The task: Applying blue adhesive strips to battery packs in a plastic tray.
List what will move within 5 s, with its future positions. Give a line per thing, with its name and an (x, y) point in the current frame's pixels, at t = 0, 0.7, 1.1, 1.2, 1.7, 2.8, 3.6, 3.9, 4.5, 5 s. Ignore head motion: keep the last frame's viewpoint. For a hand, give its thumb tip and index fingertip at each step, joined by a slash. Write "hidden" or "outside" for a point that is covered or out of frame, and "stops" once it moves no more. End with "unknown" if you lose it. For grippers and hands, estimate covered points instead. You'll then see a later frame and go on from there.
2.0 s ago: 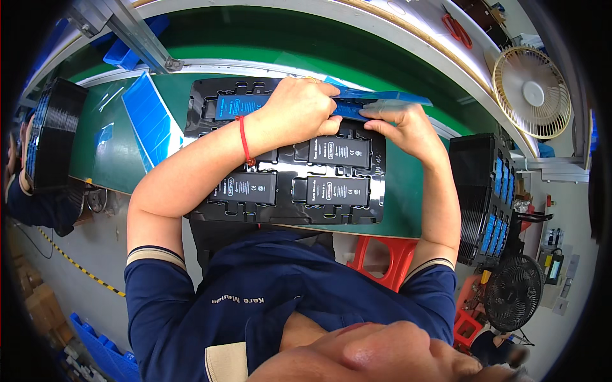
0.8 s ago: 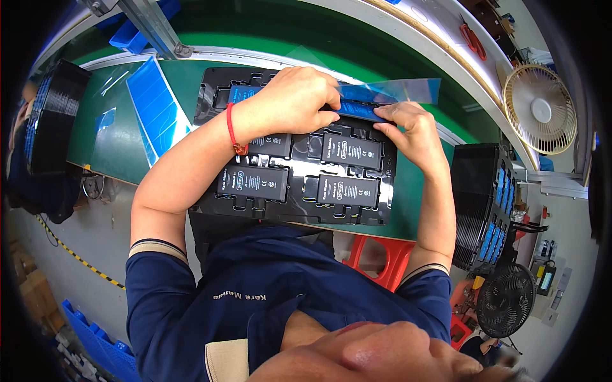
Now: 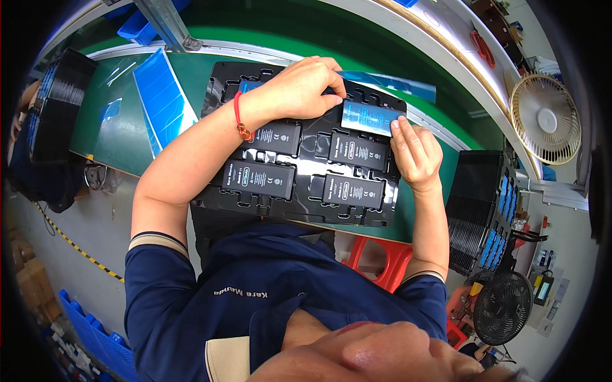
clear backing sheet with blue strips: (382, 83) (395, 87) (398, 73) (398, 66) (408, 84) (409, 93) (356, 20) (390, 54) (336, 15) (332, 19)
left hand: (336, 98)/(338, 92) (343, 104)/(346, 100) (349, 99)/(351, 95) (348, 98)/(351, 92) (359, 107)/(361, 96) (362, 112)/(362, 100) (352, 51)/(340, 42) (359, 102)/(354, 96) (331, 46)/(337, 40) (329, 41)/(337, 32)
right hand: (398, 132)/(397, 122) (397, 127)/(394, 116) (392, 121)/(393, 109) (385, 124)/(387, 109) (364, 111)/(369, 88) (456, 123)/(451, 115) (381, 120)/(375, 100) (375, 113)/(375, 93) (390, 106)/(396, 112) (382, 107)/(392, 114)

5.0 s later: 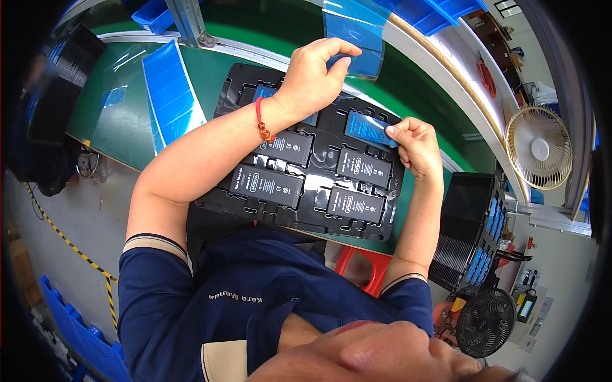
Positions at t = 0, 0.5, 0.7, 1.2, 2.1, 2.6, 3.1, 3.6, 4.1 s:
clear backing sheet with blue strips: (354, 38) (358, 41) (358, 42) (358, 41) (378, 65) (371, 103) (363, 56) (355, 58) (355, 62)
blue adhesive strip: hidden hidden hidden hidden hidden (378, 120) (376, 163) (366, 168) (364, 168)
left hand: (348, 59)/(357, 52) (350, 61)/(358, 54) (349, 61)/(358, 54) (348, 63)/(357, 56) (369, 95)/(388, 63) (368, 106)/(357, 103) (350, 54)/(351, 36) (343, 44)/(351, 23) (344, 47)/(352, 27)
right hand: (387, 128)/(395, 135) (386, 127)/(394, 136) (385, 128)/(393, 136) (382, 129)/(391, 136) (391, 112)/(408, 88) (399, 128)/(408, 122) (411, 162)/(413, 167) (389, 164)/(394, 171) (386, 164)/(391, 171)

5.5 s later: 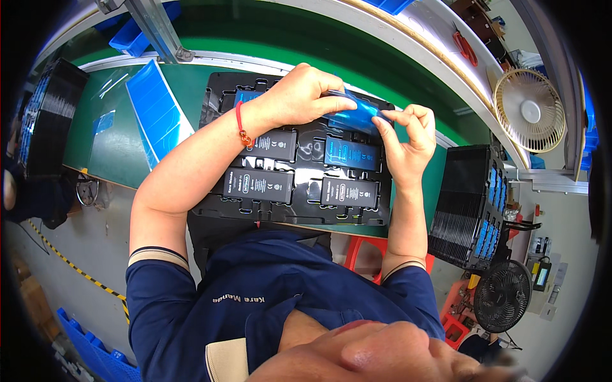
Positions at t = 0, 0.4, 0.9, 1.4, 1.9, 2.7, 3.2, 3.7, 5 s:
clear backing sheet with blue strips: (352, 101) (351, 80) (337, 70) (335, 74) (335, 74) (337, 67) (368, 53) (283, 31) (287, 58)
blue adhesive strip: (357, 118) (405, 133) (353, 194) (353, 194) (351, 194) (346, 193) (342, 117) stops
left hand: (352, 107)/(338, 106) (353, 101)/(350, 77) (328, 59)/(337, 34) (325, 54)/(331, 29) (325, 56)/(333, 29) (326, 57)/(334, 32) (338, 60)/(351, 30) (262, 38)/(257, 31) unknown
right hand: (377, 121)/(387, 110) (419, 152)/(423, 154) (374, 187)/(381, 190) (372, 188)/(381, 193) (370, 190)/(379, 194) (363, 192)/(373, 195) (382, 81)/(400, 65) (325, 43)/(329, 29) (344, 69)/(348, 67)

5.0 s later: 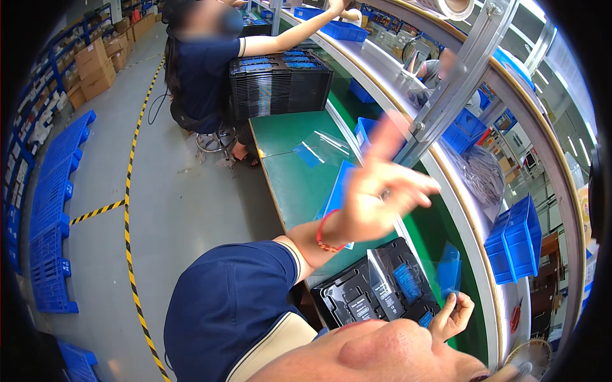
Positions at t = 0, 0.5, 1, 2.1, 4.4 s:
left hand: (418, 199)/(407, 142) (338, 146)/(277, 105) (257, 270)/(301, 307) (273, 323)/(293, 345) (275, 316)/(296, 343)

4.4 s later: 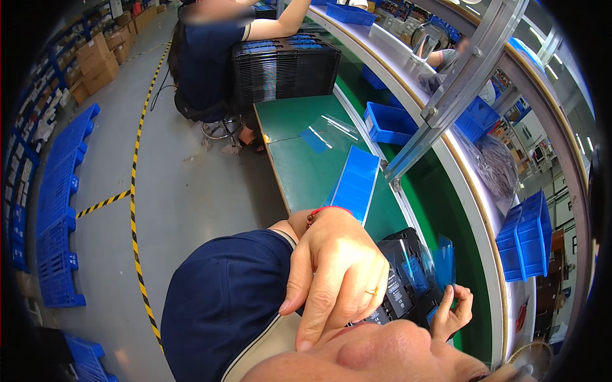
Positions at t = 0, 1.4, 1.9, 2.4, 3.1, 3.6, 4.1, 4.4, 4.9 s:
clear backing sheet with blue strips: (435, 263) (435, 262) (436, 262) (435, 263) (438, 268) (451, 262) (432, 180) (423, 203) (425, 209)
blue adhesive strip: hidden hidden hidden hidden hidden hidden (423, 285) (402, 292) (397, 291)
left hand: (275, 316)/(297, 345) (277, 316)/(300, 345) (283, 320)/(304, 346) (313, 271)/(336, 293) (419, 267)/(463, 244) (464, 262)/(449, 260) (443, 147)/(451, 132) (450, 160)/(460, 147) (453, 167)/(463, 157)
right hand: (450, 288)/(453, 290) (451, 288)/(453, 290) (451, 288)/(453, 290) (452, 289)/(454, 291) (452, 290)/(455, 292) (448, 301)/(449, 302) (432, 300)/(432, 304) (411, 302)/(413, 310) (406, 302)/(409, 309)

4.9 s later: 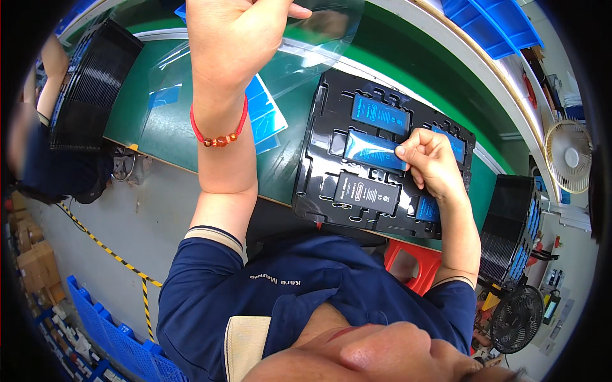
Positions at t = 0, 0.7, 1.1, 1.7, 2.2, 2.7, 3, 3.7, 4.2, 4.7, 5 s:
clear backing sheet with blue strips: (311, 48) (319, 47) (322, 45) (322, 47) (333, 38) (401, 41) (398, 83) (427, 83) (423, 65) (406, 52) (395, 84)
blue adhesive strip: hidden hidden hidden hidden hidden (416, 36) (423, 49) (436, 76) (435, 71) (439, 62) (447, 62)
left hand: outside outside outside outside outside (388, 53)/outside (396, 95)/(444, 50) (419, 87)/(461, 39) (425, 96)/(420, 86) (405, 32)/(414, 25) (433, 76)/(408, 82)
right hand: (396, 150)/(405, 154) (399, 151)/(406, 154) (397, 150)/(403, 154) (394, 151)/(401, 156) (392, 152)/(399, 153) (409, 90)/(420, 68) (407, 95)/(417, 82) (439, 87)/(440, 86) (440, 75)/(442, 78) (453, 64)/(448, 66) (456, 74)/(458, 73)

